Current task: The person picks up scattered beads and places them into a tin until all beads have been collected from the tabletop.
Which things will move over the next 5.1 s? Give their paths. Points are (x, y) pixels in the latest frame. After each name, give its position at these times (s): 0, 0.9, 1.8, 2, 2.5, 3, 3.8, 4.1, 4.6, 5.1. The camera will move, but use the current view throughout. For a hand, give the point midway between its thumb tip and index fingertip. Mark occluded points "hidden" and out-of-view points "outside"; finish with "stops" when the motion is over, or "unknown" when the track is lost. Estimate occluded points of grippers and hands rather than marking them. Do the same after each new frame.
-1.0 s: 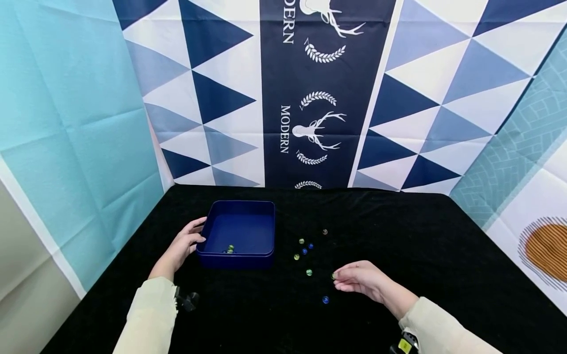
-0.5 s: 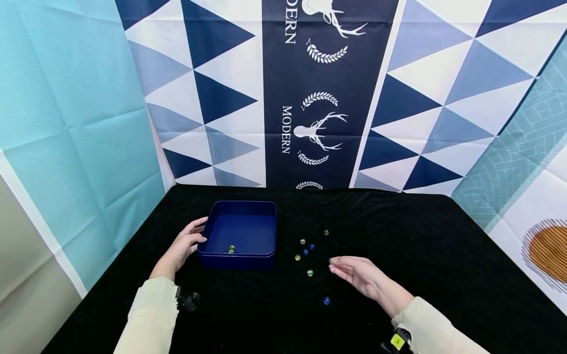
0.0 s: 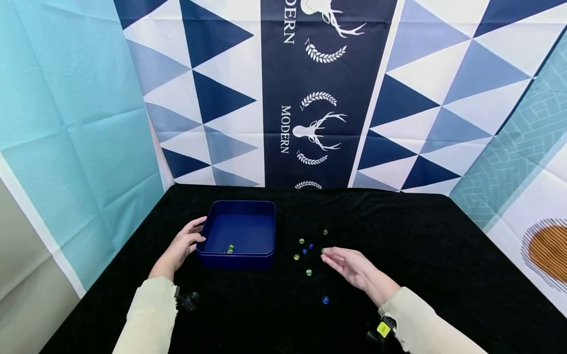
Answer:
yellow-green glass marble: (322, 251) (303, 240) (283, 227) (277, 227) (268, 223) (256, 220) (244, 245) stops
right hand: (337, 252) (316, 239) (291, 228) (284, 226) (272, 220) (261, 217) (257, 217) (264, 220) (276, 231) (289, 239)

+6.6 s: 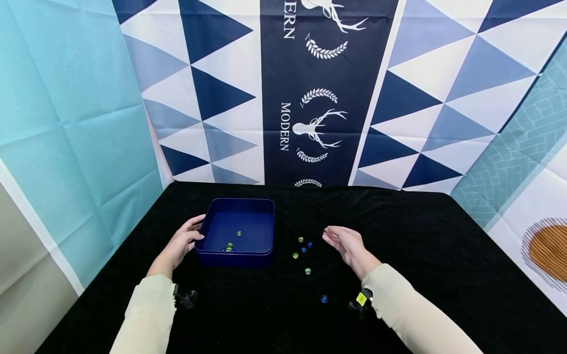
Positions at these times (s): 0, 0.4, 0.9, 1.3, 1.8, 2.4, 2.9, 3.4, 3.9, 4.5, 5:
reddish-brown glass marble: (324, 230) (324, 230) (324, 229) (323, 231) (322, 230) (313, 229) (303, 225) (295, 221) (286, 219) (275, 217) (263, 214)
right hand: (337, 229) (336, 229) (335, 227) (333, 231) (333, 229) (324, 226) (314, 224) (305, 220) (296, 219) (285, 218) (272, 215)

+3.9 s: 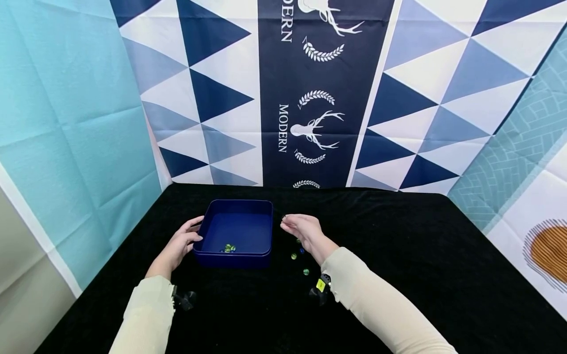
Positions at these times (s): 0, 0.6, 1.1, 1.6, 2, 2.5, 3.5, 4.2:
reddish-brown glass marble: (283, 218) (272, 216) (260, 213) (242, 212) (236, 213) (222, 234) stops
right hand: (294, 219) (282, 218) (270, 215) (255, 214) (249, 216) (255, 217) (282, 242) (308, 257)

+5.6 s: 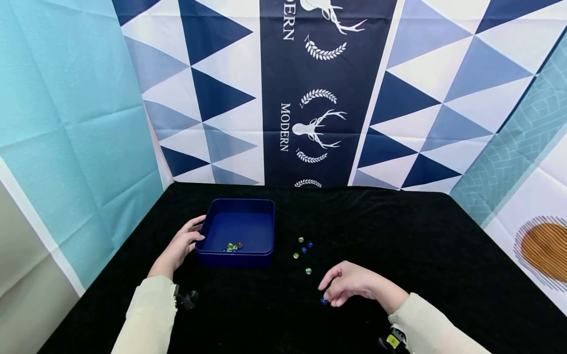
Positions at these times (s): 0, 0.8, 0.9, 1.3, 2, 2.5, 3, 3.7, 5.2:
blue glass marble: (324, 300) (316, 276) (315, 270) (311, 252) (295, 238) (282, 229) (269, 220) (250, 210) (220, 243)
right hand: (333, 295) (326, 275) (325, 270) (321, 254) (304, 239) (291, 229) (278, 219) (259, 208) (282, 225)

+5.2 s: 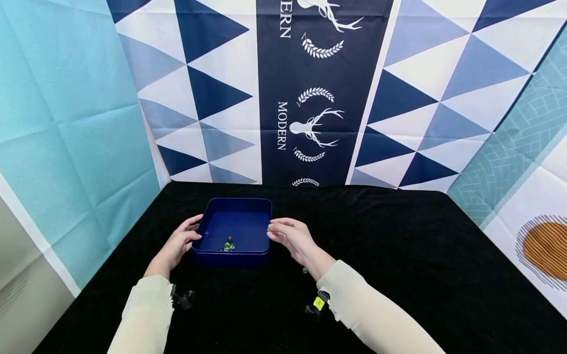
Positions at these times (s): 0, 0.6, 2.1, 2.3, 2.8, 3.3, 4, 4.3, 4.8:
green glass marble: (305, 270) (305, 270) (305, 270) (304, 271) (295, 263) (291, 248) (278, 233) (270, 226) (257, 213)
right hand: (279, 225) (300, 237) (316, 269) (313, 271) (307, 263) (304, 250) (291, 233) (283, 226) (268, 215)

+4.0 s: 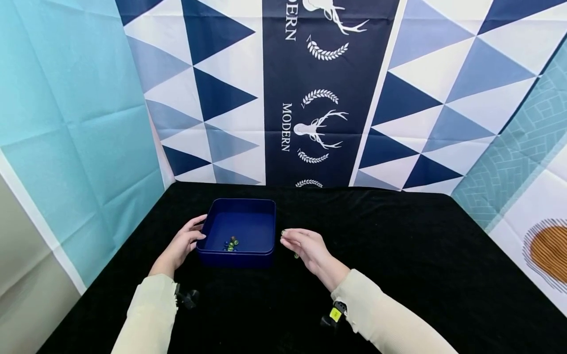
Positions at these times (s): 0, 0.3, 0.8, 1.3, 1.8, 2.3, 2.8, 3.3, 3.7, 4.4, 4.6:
green glass marble: (283, 233) (276, 226) (263, 213) (252, 210) (246, 212) (220, 212) stops
right hand: (295, 234) (287, 226) (273, 215) (262, 210) (257, 212) (265, 219) (283, 235) (306, 248) (327, 250) (331, 246) (328, 245)

